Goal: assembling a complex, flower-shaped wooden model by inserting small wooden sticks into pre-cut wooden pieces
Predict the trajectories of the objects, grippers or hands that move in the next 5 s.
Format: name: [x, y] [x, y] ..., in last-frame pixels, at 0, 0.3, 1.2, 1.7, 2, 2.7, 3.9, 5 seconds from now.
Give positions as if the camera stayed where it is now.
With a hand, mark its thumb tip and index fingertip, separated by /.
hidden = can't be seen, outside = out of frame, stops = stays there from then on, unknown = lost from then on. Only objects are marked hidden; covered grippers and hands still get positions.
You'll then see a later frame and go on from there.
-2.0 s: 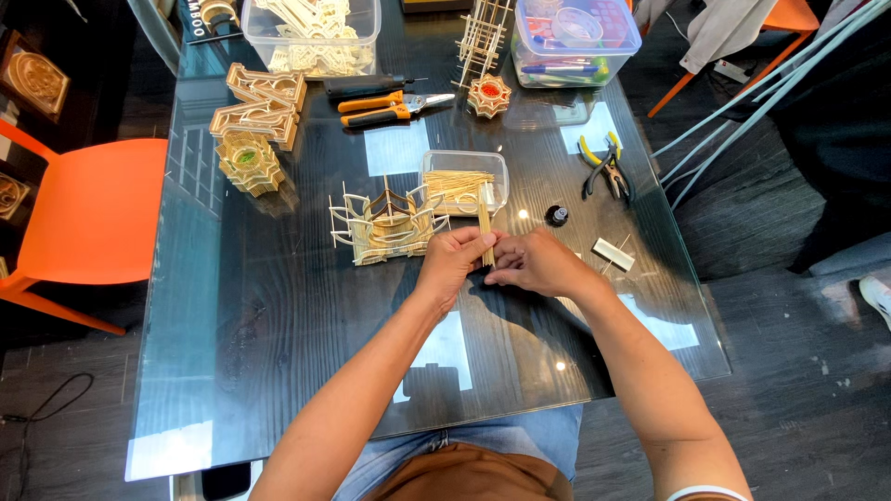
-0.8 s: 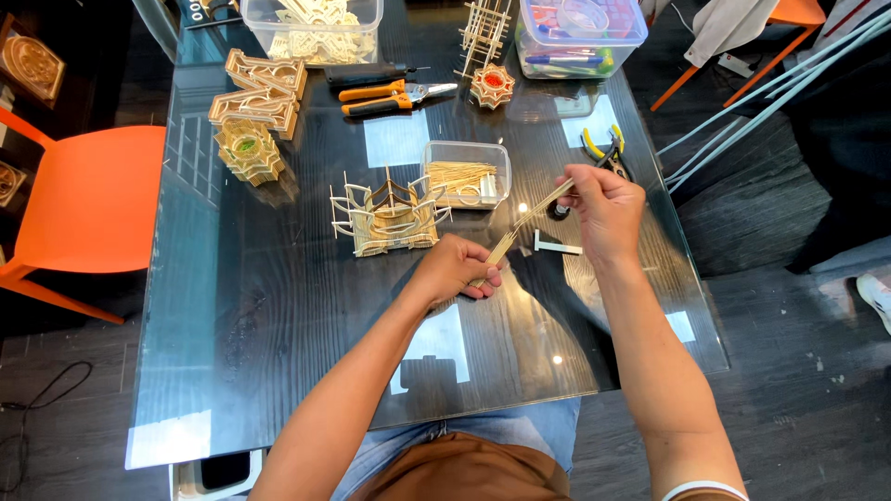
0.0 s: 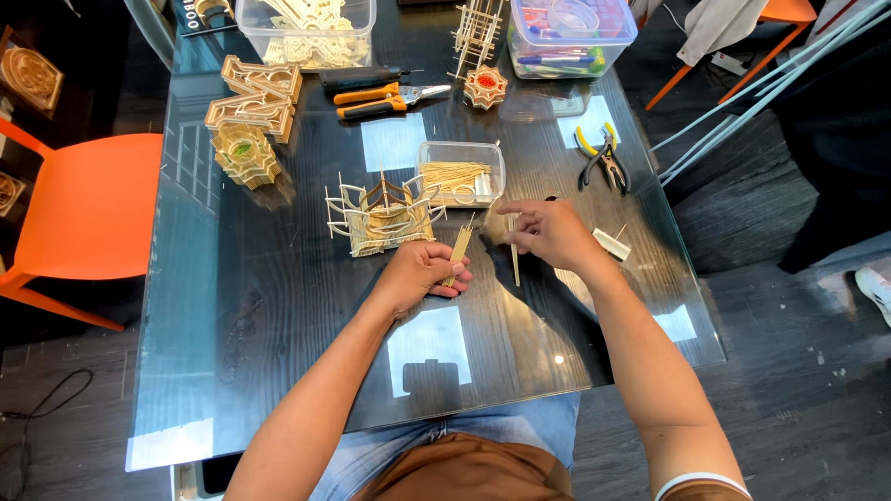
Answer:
left hand: [464, 267]/[468, 262] [468, 262]/[470, 256] [480, 273]/[480, 261] [480, 280]/[480, 268] [470, 271]/[471, 260] stops
right hand: [507, 240]/[500, 210] [506, 249]/[498, 225] [480, 233]/[479, 217] [490, 220]/[489, 211] [515, 217]/[514, 203] [481, 232]/[472, 218] [482, 241]/[482, 217] [487, 240]/[488, 231]

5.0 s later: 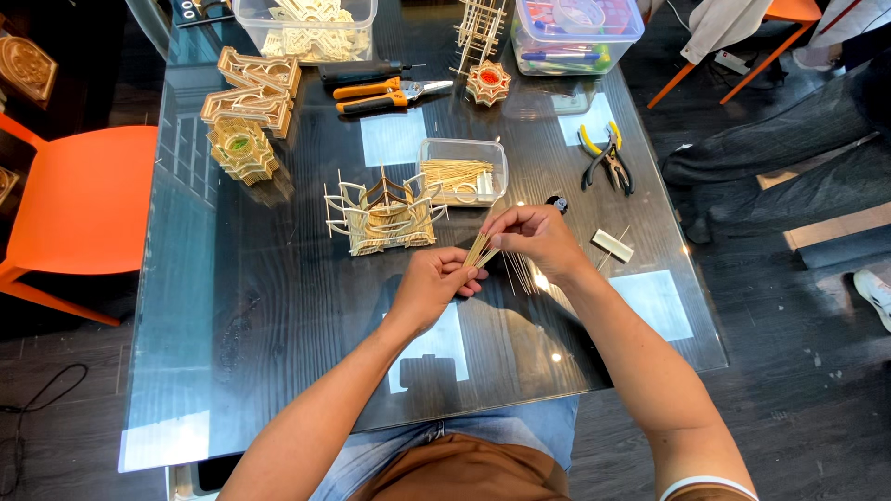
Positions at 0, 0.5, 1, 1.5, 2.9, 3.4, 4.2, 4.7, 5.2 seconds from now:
right hand: [488, 242]/[490, 232] [574, 174]/[591, 150] [653, 192]/[642, 177] [564, 197]/[554, 184] [478, 252]/[479, 241] [589, 165]/[590, 163] [614, 174]/[604, 158] [480, 243]/[481, 233] [484, 249]/[484, 235]

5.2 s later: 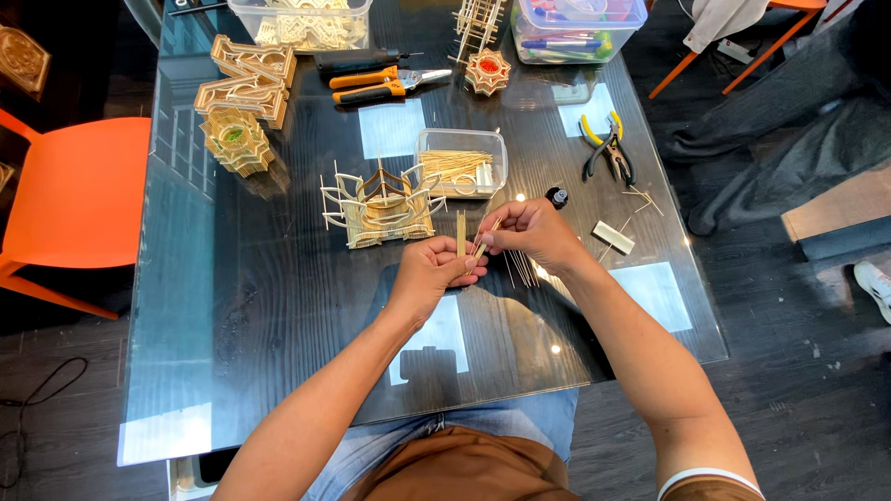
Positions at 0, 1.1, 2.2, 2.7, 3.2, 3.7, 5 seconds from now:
right hand: [483, 241]/[482, 227] [649, 185]/[629, 177] [475, 242]/[471, 215] [477, 238]/[478, 217] [475, 243]/[479, 220] [476, 243]/[486, 215] [619, 158]/[643, 131]

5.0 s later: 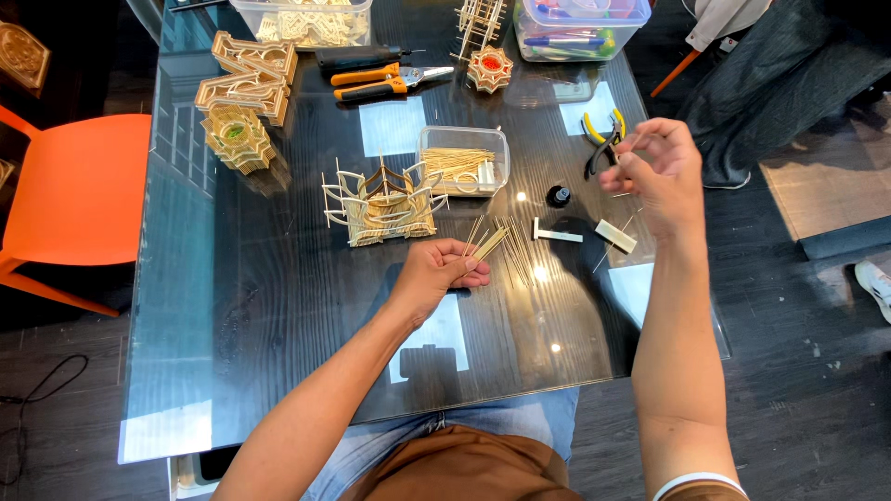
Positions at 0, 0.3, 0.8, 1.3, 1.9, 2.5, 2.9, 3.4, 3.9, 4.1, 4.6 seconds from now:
right hand: [620, 156]/[644, 129] [648, 186]/[637, 176] [482, 232]/[480, 214] [479, 241]/[481, 231] [486, 237]/[489, 230] [650, 179]/[642, 171] [652, 169]/[626, 161] [478, 246]/[471, 226] [474, 239]/[472, 210] [471, 241]/[468, 213] [476, 238]/[473, 220]

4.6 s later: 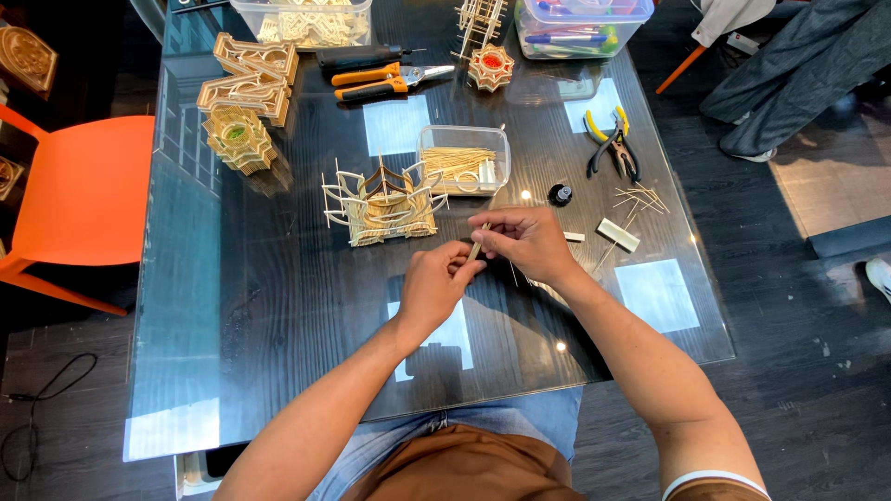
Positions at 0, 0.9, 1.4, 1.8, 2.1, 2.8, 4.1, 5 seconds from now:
left hand: [482, 261]/[476, 259] [480, 256]/[485, 254] [486, 265]/[493, 257] [488, 268]/[494, 261] [490, 273]/[496, 265] [475, 271]/[479, 269] [369, 233]/[257, 124] [367, 206]/[335, 154]
right hand: [477, 237]/[474, 219] [460, 288]/[457, 196] [484, 225]/[484, 213] [491, 212]/[484, 217] [488, 217]/[487, 214] [531, 214]/[530, 212] [522, 206]/[518, 204] [497, 173]/[495, 167]

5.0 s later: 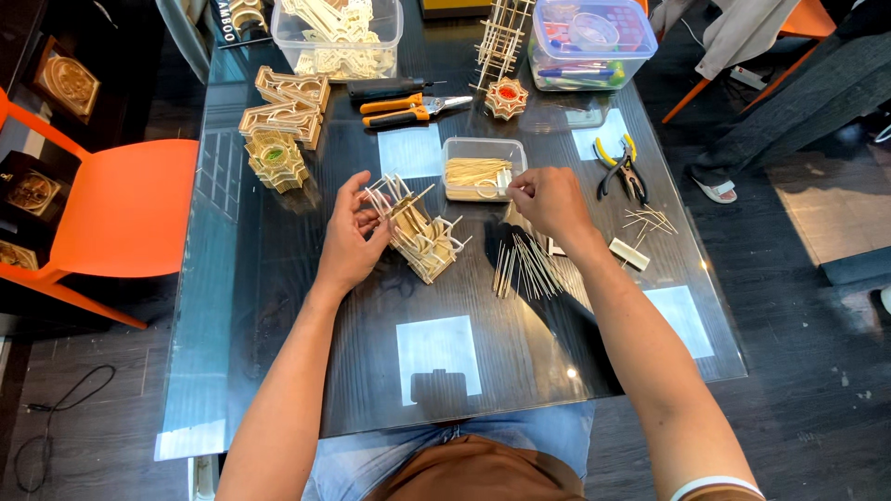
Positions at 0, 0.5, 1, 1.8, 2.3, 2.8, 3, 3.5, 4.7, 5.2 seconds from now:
lotus-shaped wooden model: [415, 231] [418, 225] [418, 226] [427, 204] [436, 208] [432, 205] [433, 201] [434, 200] [425, 201] [424, 202]
small clear plastic tub of sticks: [484, 170] [495, 153] stops
left hand: [392, 222]/[364, 174] [384, 226]/[349, 188] [459, 263]/[407, 205] [409, 227]/[385, 173] [412, 235]/[402, 186] [406, 223]/[404, 193] [407, 223]/[406, 194] [406, 221]/[404, 198] [369, 200]/[390, 188] [360, 200]/[394, 186]
right hand: [513, 195]/[510, 189] [509, 197]/[521, 193] [522, 186]/[527, 164] [497, 204]/[494, 203] [495, 206]/[493, 207] [492, 209]/[491, 209] [495, 205]/[493, 204] [495, 208]/[494, 206] [482, 226]/[480, 224] [481, 228]/[479, 227]

